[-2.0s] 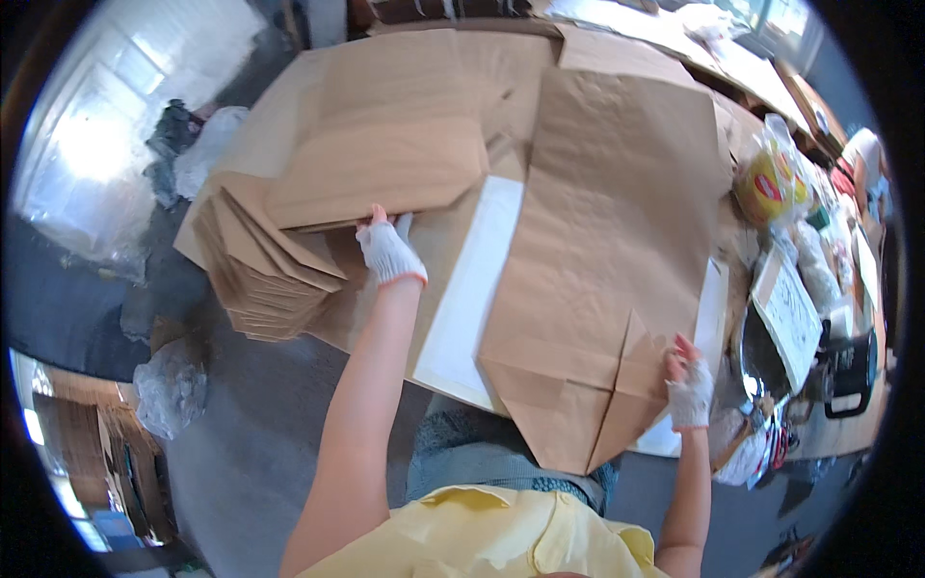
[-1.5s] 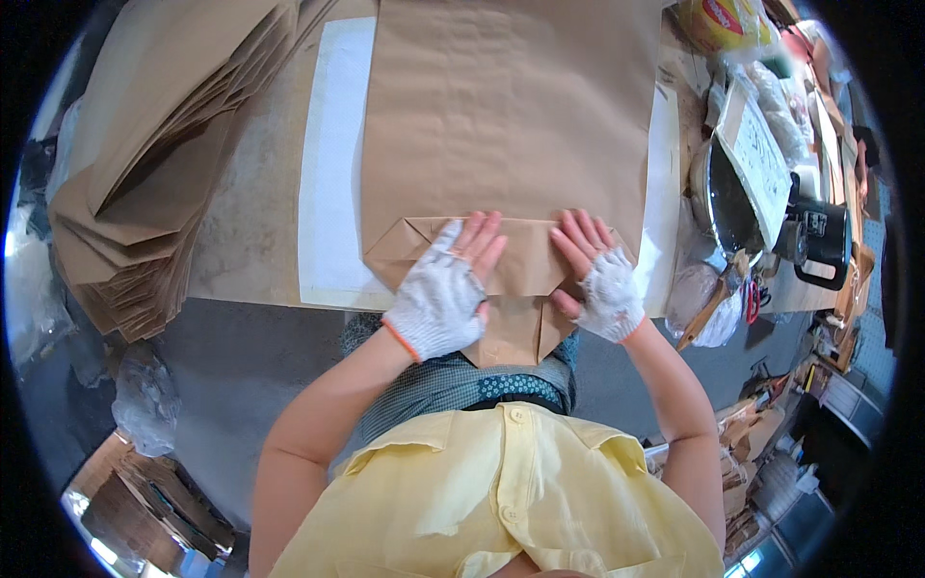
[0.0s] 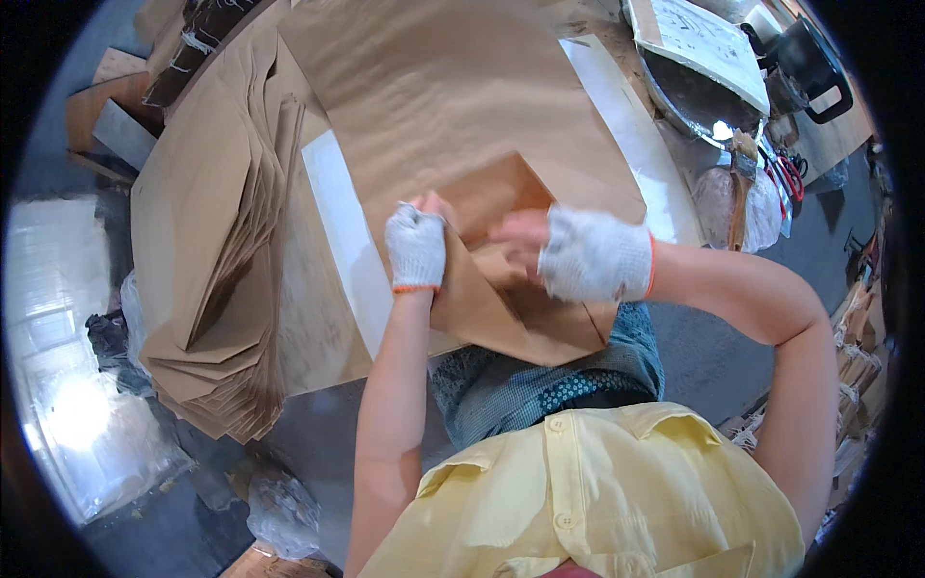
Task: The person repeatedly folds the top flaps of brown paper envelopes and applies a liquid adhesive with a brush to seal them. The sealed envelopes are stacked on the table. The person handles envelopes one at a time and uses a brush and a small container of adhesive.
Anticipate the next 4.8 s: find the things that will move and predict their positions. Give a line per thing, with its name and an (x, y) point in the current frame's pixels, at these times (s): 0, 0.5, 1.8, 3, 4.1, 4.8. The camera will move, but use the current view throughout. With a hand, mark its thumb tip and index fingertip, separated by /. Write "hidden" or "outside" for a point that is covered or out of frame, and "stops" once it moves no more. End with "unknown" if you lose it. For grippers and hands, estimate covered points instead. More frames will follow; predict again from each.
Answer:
brown paper envelope: (460, 123) (484, 151) (460, 106) (454, 136) (460, 151) (468, 147)
wooden-handled glue brush: (739, 188) (739, 188) (728, 187) (618, 191) (540, 211) (569, 236)
left hand: (436, 199)/(437, 215) (450, 309)/(460, 270) (469, 302)/(455, 279) (459, 288)/(444, 249) (479, 290)/(462, 251) (474, 210)/(465, 209)
right hand: (534, 262)/(513, 247) (617, 230)/(599, 201) (743, 190)/(730, 169) (631, 153)/(624, 165) (539, 216)/(535, 206) (569, 237)/(564, 231)

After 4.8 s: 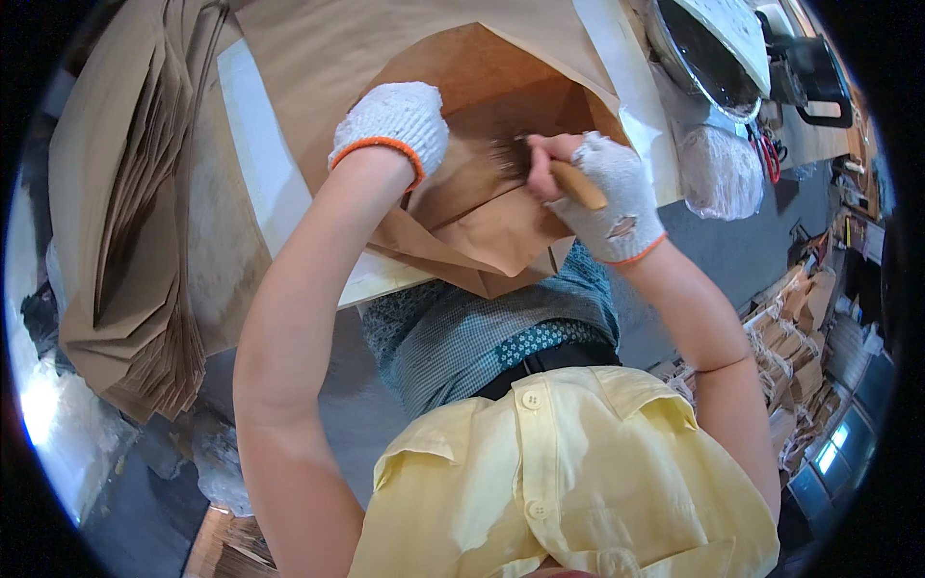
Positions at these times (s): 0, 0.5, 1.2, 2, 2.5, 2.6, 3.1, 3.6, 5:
brown paper envelope: (426, 51) (414, 32) (405, 66) (418, 38) (424, 44) (420, 49) (422, 40) (407, 4) (409, 50)
wooden-handled glue brush: (549, 169) (617, 24) (456, 32) (527, 228) (556, 243) (587, 210) (478, 213) (495, 251) (733, 142)
left hand: (424, 125)/(411, 124) (417, 116)/(410, 102) (468, 131)/(382, 77) (378, 99)/(350, 40) (367, 97)/(347, 59) (365, 98)/(345, 59) (375, 95)/(351, 56) (379, 95)/(353, 57) (381, 165)/(358, 122)
right hand: (542, 169)/(538, 162) (646, 37)/(621, 16) (481, 48)/(461, 28) (542, 249)/(518, 234) (565, 249)/(551, 239) (572, 213)/(566, 209) (495, 236)/(474, 220) (507, 260)/(505, 245) (688, 134)/(675, 105)

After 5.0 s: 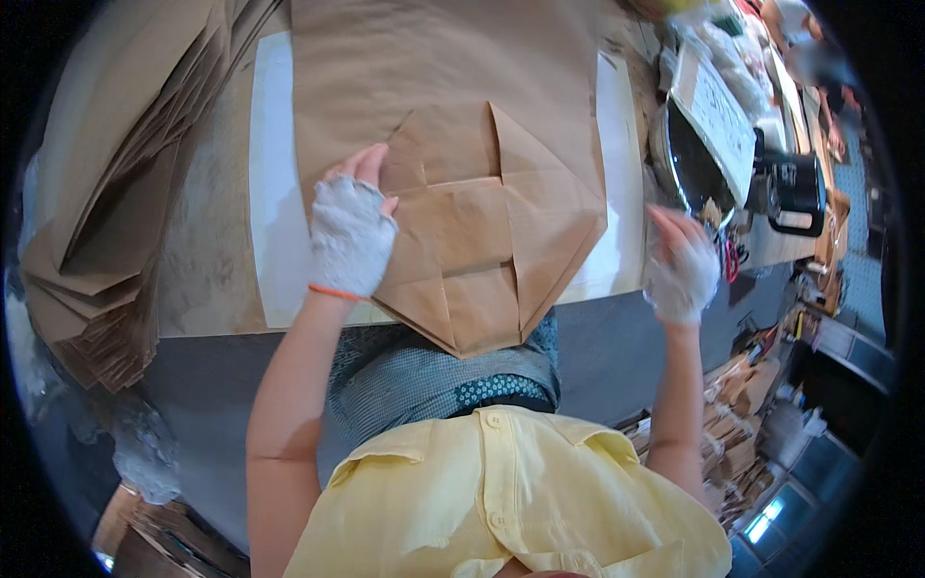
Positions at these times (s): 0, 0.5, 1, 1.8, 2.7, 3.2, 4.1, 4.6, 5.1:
brown paper envelope: (448, 101) (444, 125) (450, 134) (439, 133) outside (108, 50) (145, 70) stops
brown paper envelope: hidden hidden hidden hidden (496, 202) (447, 66) outside hidden outside
left hand: (388, 199)/(381, 152) (376, 233)/(381, 203) (393, 295)/(421, 276) (460, 217)/(459, 182) (367, 174)/(374, 143) (94, 137)/(104, 122) outside outside outside
right hand: (661, 234)/(657, 208) (557, 205)/(544, 177) (557, 293)/(541, 269) (507, 192)/(523, 190) (595, 177)/(591, 165) (571, 211)/(568, 198) outside outside (511, 25)/(517, 8)

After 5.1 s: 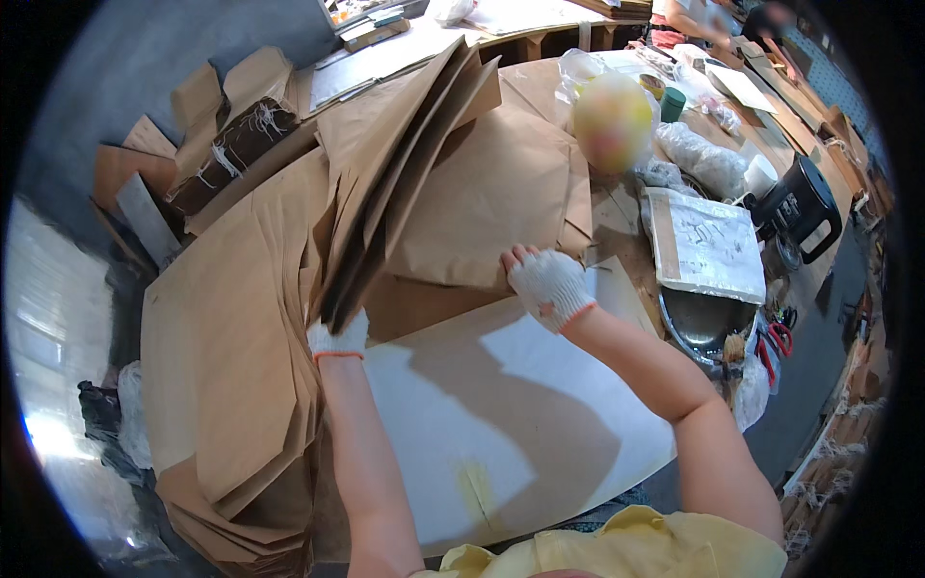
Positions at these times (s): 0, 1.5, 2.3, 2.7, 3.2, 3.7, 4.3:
brown paper envelope: (369, 152) (476, 376) (497, 381) (501, 403) (495, 408) (492, 388) (490, 401)
bunch of brown paper envelopes: (405, 159) (477, 393) (499, 387) hidden hidden hidden hidden
stack of brown paper envelopes: (491, 195) (581, 287) stops
left hand: (336, 289)/(337, 270) (413, 470)/(396, 451) (465, 469)/(437, 451) (493, 503)/(501, 470) (485, 517)/(471, 478) (498, 456)/(472, 432) (502, 445)/(500, 438)
right hand: (518, 288)/(515, 265) (535, 472)/(528, 456) (592, 399)/(594, 367) (599, 442)/(570, 425) (607, 445)/(599, 416) (532, 474)/(546, 470) (571, 480)/(568, 470)

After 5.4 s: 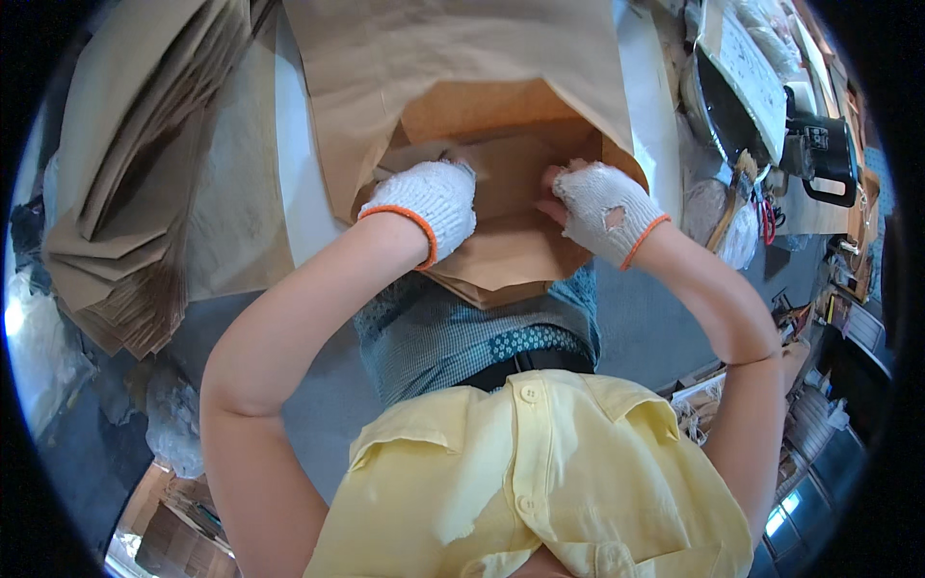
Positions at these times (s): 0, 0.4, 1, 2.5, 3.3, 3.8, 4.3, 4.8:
brown paper envelope: (462, 79) (463, 26) (486, 12) (463, 65) (462, 64) (473, 59) (447, 60) (451, 72)
wooden-handled glue brush: (734, 195) (735, 204) (754, 163) (643, 169) (561, 178) (621, 187) (546, 67) (509, 75)
left hand: (447, 209)/(439, 181) (409, 232)/(397, 209) (403, 244)/(401, 225) (418, 210)/(416, 157) (453, 129)/(438, 126) (435, 116)/(421, 112) (456, 110)/(447, 69) (503, 166)/(433, 93)
right hand: (547, 208)/(559, 194) (726, 214)/(721, 189) (744, 146)/(737, 156) (632, 160)/(624, 154) (540, 170)/(533, 160) (606, 176)/(599, 172) (580, 62)/(552, 48) (532, 74)/(500, 62)

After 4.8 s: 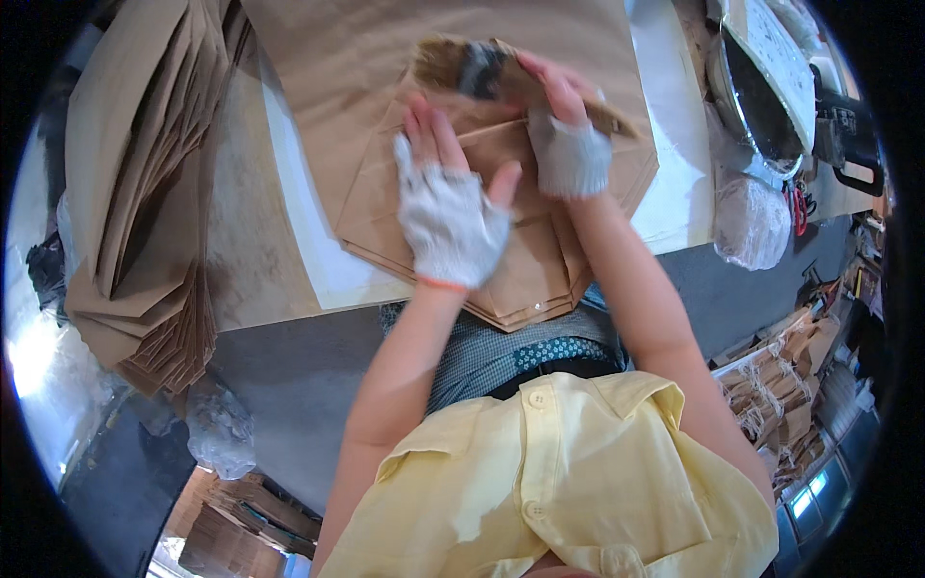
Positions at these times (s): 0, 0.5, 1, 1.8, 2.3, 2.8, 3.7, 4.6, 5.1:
brown paper envelope: (455, 79) (466, 68) (472, 72) (474, 61) (460, 72) (454, 55) (462, 77) (465, 98) (449, 86)
wooden-handled glue brush: (520, 84) (557, 255) (637, 250) (532, 274) (537, 67) (550, 94) (767, 206) stops
left hand: (523, 176)/(438, 105) (421, 157)/(406, 93) (417, 123)/(401, 83) (418, 124)/(396, 74) (433, 199)/(416, 152) (436, 197)/(413, 155) (410, 197)/(405, 171) (457, 237)/(450, 217) (522, 196)/(519, 145)
right hand: (546, 76)/(510, 61) (568, 261)/(546, 238) (619, 279)/(603, 253) (545, 303)/(552, 297) (536, 55)/(526, 82) (567, 124)/(566, 96) (600, 145)/(584, 116) (576, 166)/(586, 161) (538, 147)/(564, 137)

